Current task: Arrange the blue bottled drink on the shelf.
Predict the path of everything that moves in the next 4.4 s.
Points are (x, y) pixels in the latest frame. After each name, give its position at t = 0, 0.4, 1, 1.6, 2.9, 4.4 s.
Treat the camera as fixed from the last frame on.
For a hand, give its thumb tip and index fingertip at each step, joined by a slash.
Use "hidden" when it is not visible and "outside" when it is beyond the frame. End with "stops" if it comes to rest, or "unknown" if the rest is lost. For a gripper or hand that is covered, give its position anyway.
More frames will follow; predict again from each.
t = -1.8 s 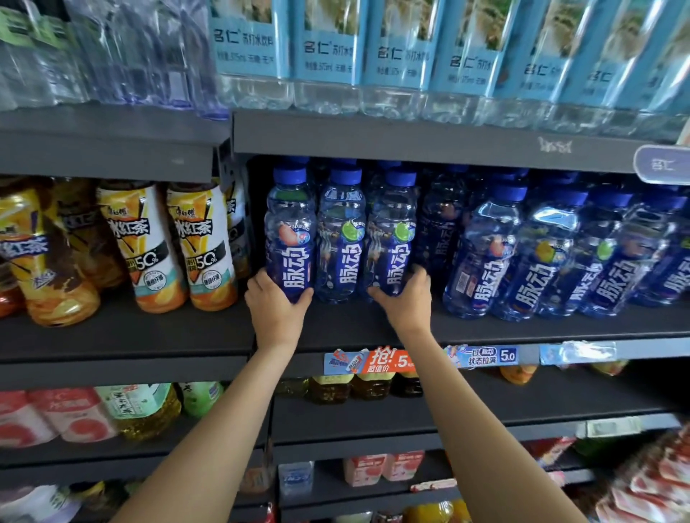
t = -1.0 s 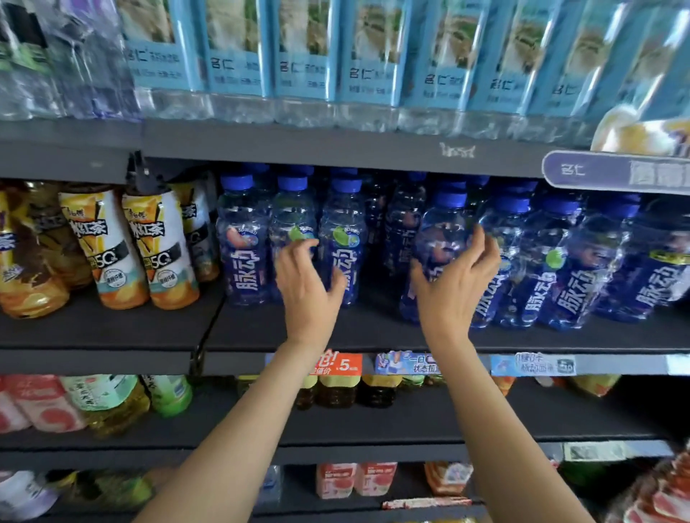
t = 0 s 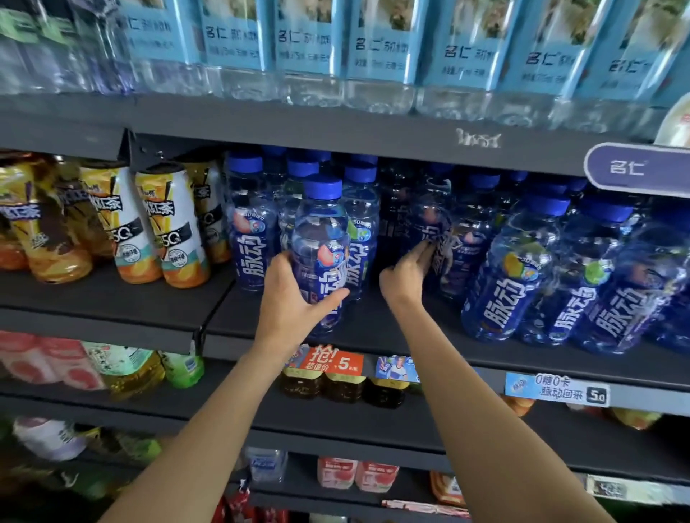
blue bottle with peach label: (320, 250) (322, 251) (325, 249) (329, 247) (330, 246) (336, 249)
blue bottle with peach label: (469, 237) (469, 237) (470, 232) (444, 229) (408, 242) (410, 235)
left hand: (345, 290)/(301, 256) (344, 290)/(302, 258) (344, 289)/(303, 256) (347, 285)/(303, 253) (350, 284)/(304, 258) (360, 287)/(316, 260)
right hand: (394, 272)/(427, 242) (382, 248)/(431, 234) (411, 250)/(438, 223) (426, 235)/(476, 201) (397, 274)/(418, 252) (428, 263)/(471, 230)

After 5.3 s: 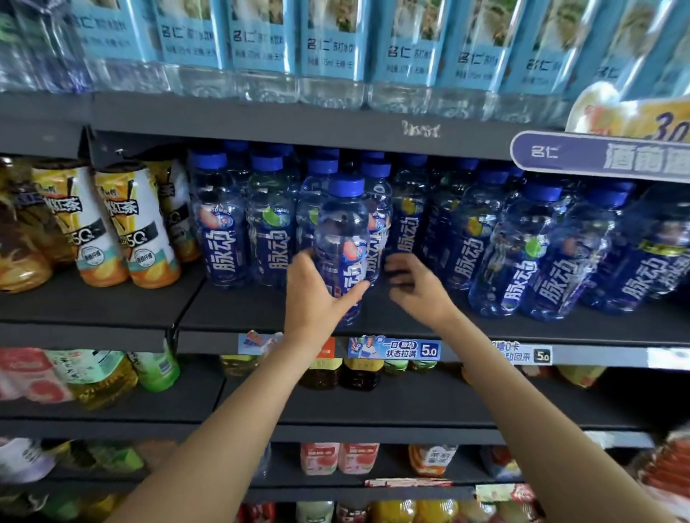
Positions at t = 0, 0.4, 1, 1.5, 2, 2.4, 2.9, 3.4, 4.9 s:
blue bottle with peach label: (343, 247) (419, 242) (415, 225) stops
blue bottle with yellow fruit label: (474, 232) (474, 232) (474, 232) (474, 232) (478, 221) (486, 223) (471, 230) stops
blue bottle with lime label: (519, 250) (519, 250) (519, 250) (519, 250) (520, 251) (523, 252) (489, 253) (427, 252) (212, 243)
blue bottle with peach label: (574, 253) (574, 253) (574, 253) (574, 253) (574, 253) (574, 253) (578, 249) (477, 253) (268, 244)
left hand: (365, 282)/(320, 257) (406, 277)/(371, 242) (373, 287)/(382, 252) (400, 280)/(404, 254) (470, 255)/(441, 221) (472, 258)/(451, 229) (505, 291)/(466, 249) (441, 290)/(402, 250) (219, 278)/(198, 247)
right hand: (388, 289)/(385, 260) (398, 293)/(422, 266) (388, 268)/(426, 253) (461, 246)/(483, 216) (500, 255)/(547, 219) (505, 257)/(548, 216) (568, 235)/(611, 215) (464, 281)/(490, 238) (249, 272)/(288, 236)

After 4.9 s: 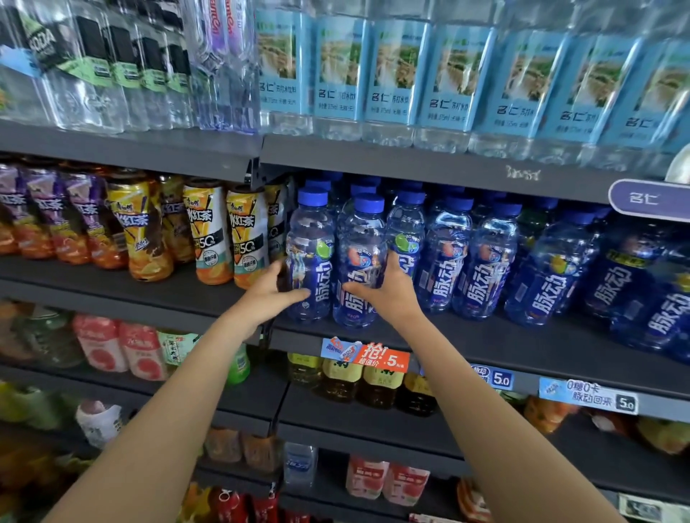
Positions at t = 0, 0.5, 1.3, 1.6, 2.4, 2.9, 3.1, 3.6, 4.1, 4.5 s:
blue bottle with yellow fruit label: (550, 270) (550, 270) (550, 270) (550, 270) (542, 272) (461, 282) (406, 270) stops
left hand: (314, 286)/(297, 259) (307, 291)/(304, 258) (301, 282)/(288, 247) (295, 280)/(276, 251) (444, 298)/(442, 268) (418, 292)/(403, 259) (414, 287)/(388, 244) (378, 280)/(361, 246) (479, 298)/(478, 262) (504, 305)/(494, 274)
right hand: (343, 283)/(375, 256) (341, 282)/(373, 260) (340, 299)/(368, 274) (348, 294)/(373, 275) (532, 299)/(565, 295) (437, 312)/(469, 296) (396, 304)/(422, 275) (401, 305)/(417, 280) (547, 279)/(598, 271) (542, 302)/(584, 293)

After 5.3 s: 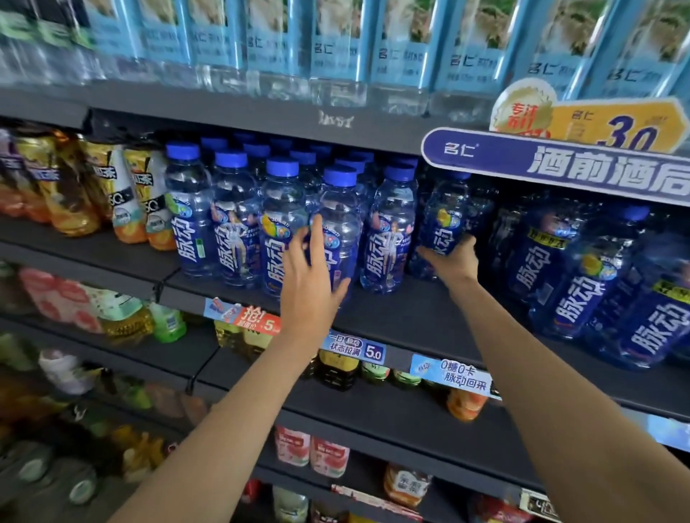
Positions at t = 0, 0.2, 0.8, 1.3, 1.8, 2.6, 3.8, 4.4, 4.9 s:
blue bottle with yellow fruit label: (442, 228) (444, 227) (398, 256) (389, 252) (391, 251) (385, 250) (389, 243) stops
blue bottle with lime label: hidden hidden (456, 222) (456, 222) (456, 222) (456, 222) (468, 231) (436, 237) (437, 237)
left hand: (348, 274)/(313, 213) (342, 282)/(311, 220) (329, 283)/(308, 232) (335, 279)/(304, 254) (334, 282)/(310, 275) (326, 276)/(308, 267) (402, 248)/(384, 200) stops
right hand: (416, 248)/(456, 242) (422, 247)/(457, 245) (378, 294)/(407, 276) (370, 291)/(386, 278) (364, 297)/(392, 286) (352, 289)/(393, 293) (446, 264)/(479, 263) (422, 270)/(440, 270) (450, 218)/(436, 234)

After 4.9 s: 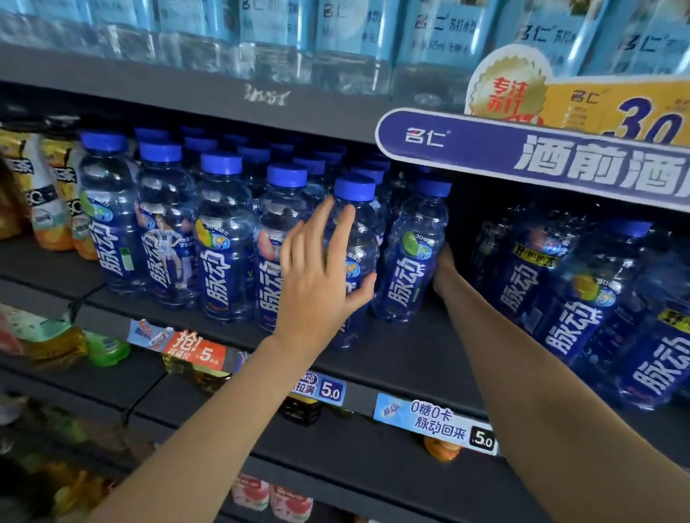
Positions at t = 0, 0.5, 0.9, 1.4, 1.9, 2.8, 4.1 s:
blue bottle with peach label: hidden (462, 244) (467, 271) (460, 276) (434, 282) (405, 275) (413, 272)
left hand: (370, 262)/(344, 207) (368, 262)/(343, 206) (368, 270)/(343, 209) (368, 271)/(343, 210) (368, 274)/(345, 209) (326, 336)/(308, 297) (441, 341)/(441, 314)
right hand: (428, 230)/(412, 247) (437, 276)/(461, 258) (449, 314)/(471, 291) (418, 312)/(479, 313) (389, 328)/(453, 309) (368, 326)/(426, 320) (518, 329)/(582, 326)

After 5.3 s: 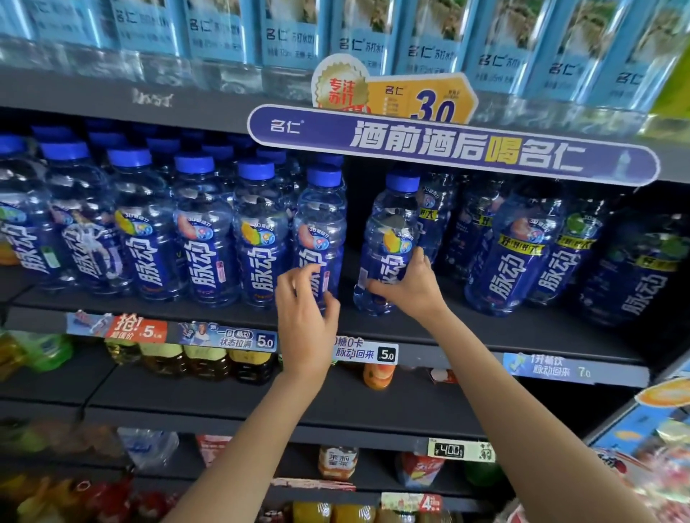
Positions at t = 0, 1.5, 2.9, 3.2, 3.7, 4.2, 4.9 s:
blue bottle with peach label: (320, 233) (334, 203) stops
blue bottle with yellow fruit label: (388, 244) (320, 237) stops
large blue bottle with peach label: (514, 250) (514, 250) (438, 238) (418, 235) (418, 233) (421, 233) (432, 234)
large blue bottle with lime label: (569, 248) (569, 248) (569, 248) (569, 248) (554, 243) (486, 238) (497, 240)
left hand: (325, 293)/(317, 269) (277, 279)/(241, 249) (436, 307)/(403, 249) (428, 286)/(386, 240) (428, 283)/(378, 246) (431, 283)/(382, 248) (493, 291)/(458, 251)
right hand: (363, 282)/(400, 254) (297, 284)/(338, 260) (409, 274)/(454, 265) (477, 244)/(521, 239) (520, 263)/(572, 269) (456, 267)/(495, 270) (595, 272)/(682, 277)

